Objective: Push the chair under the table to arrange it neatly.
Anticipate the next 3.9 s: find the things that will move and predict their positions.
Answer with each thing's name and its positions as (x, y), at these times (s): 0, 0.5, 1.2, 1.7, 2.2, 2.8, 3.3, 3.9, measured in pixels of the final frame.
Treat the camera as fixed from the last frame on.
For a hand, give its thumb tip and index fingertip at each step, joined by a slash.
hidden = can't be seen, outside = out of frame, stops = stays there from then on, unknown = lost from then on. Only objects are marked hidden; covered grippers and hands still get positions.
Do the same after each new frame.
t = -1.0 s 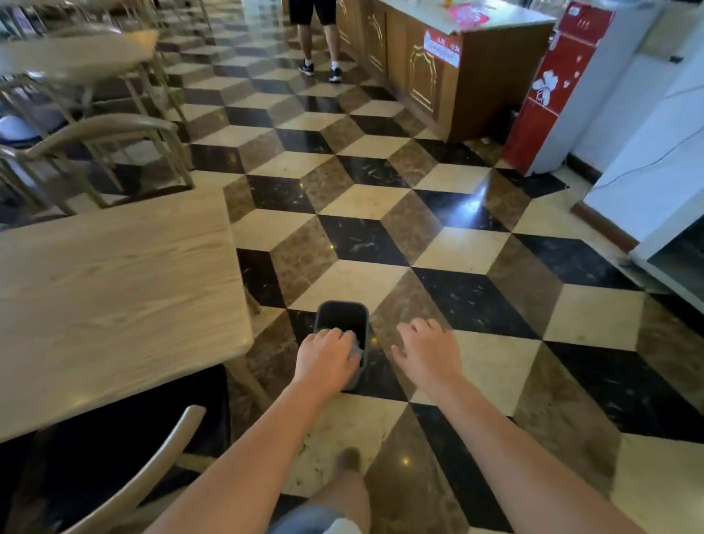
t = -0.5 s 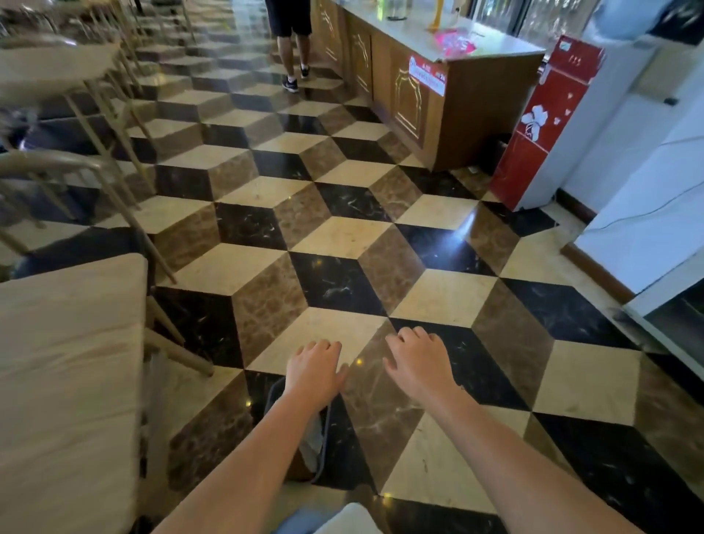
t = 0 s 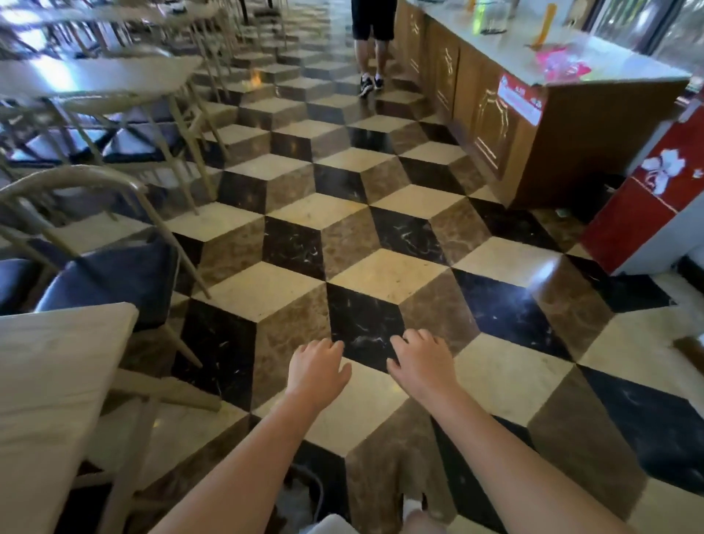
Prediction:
wooden chair with black seat: (110, 270) (110, 270) (110, 270) (110, 270) (110, 270) (110, 257) (111, 269) (91, 299)
left hand: (351, 357)/(344, 343) (336, 243)/(328, 240) (276, 150)/(267, 150) (213, 112)/(204, 116) (131, 122)/(123, 130) (87, 149)/(81, 158) (103, 164)/(102, 170) (77, 191)/(78, 199)
right hand: (386, 352)/(391, 337) (359, 229)/(357, 223) (289, 144)/(287, 141) (224, 110)/(221, 109) (137, 115)/(126, 114) (76, 147)/(55, 151) (73, 163)/(72, 169) (45, 187)/(46, 194)

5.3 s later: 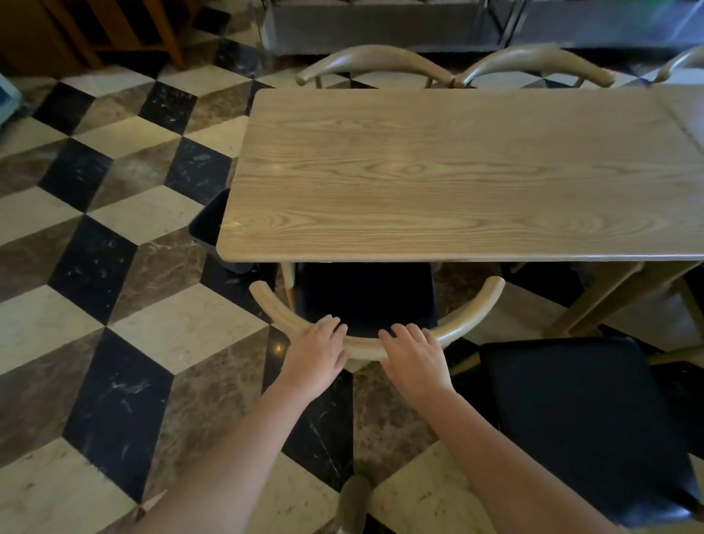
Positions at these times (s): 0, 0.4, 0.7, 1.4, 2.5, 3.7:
wooden chair with black seat: (588, 424) (588, 424) (588, 424) (581, 438) (545, 351) (528, 320)
left hand: (344, 355)/(341, 330) (469, 402)/(455, 373) (635, 483)/(603, 454) outside outside/(699, 434) (647, 344)/(628, 326)
right hand: (387, 364)/(386, 333) (492, 406)/(497, 393) (661, 472)/(644, 442) outside outside outside/(698, 330)

